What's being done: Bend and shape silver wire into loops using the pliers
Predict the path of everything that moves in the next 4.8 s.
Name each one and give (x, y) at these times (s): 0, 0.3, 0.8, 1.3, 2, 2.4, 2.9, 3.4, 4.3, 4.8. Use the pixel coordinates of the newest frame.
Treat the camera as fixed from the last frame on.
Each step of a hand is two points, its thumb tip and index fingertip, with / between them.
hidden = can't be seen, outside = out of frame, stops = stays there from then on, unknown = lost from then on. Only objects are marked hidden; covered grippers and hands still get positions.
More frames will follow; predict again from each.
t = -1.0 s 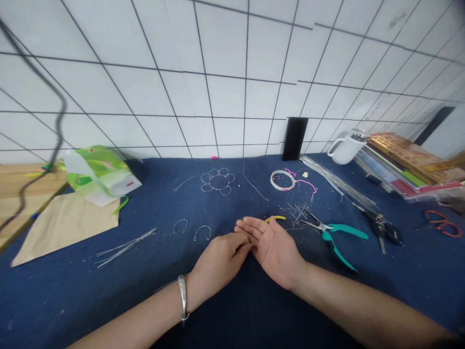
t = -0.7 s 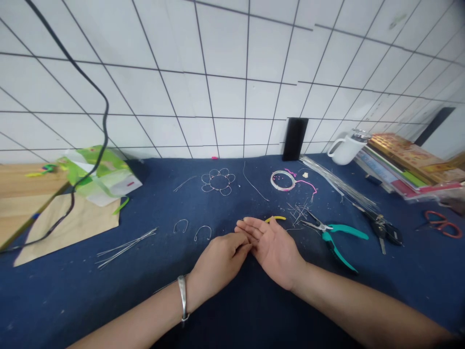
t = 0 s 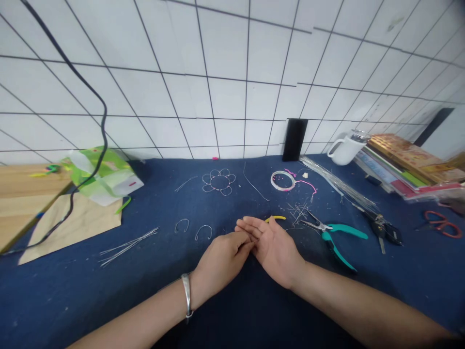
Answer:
left hand: (250, 242)/(249, 254) (249, 243)/(248, 256) (250, 242)/(249, 255) (247, 244)/(245, 256) (248, 244)/(245, 256) (250, 242)/(249, 254) (251, 244)/(250, 257) (239, 228)/(247, 225) (217, 216)/(220, 220) (217, 220)/(221, 222)
right hand: (273, 216)/(250, 218) (276, 215)/(251, 217) (276, 215)/(251, 217) (276, 214)/(250, 214) (276, 214)/(250, 212) (275, 216)/(250, 213) (277, 215)/(252, 212) (274, 216)/(250, 218) (264, 218)/(242, 220) (250, 231)/(238, 228)

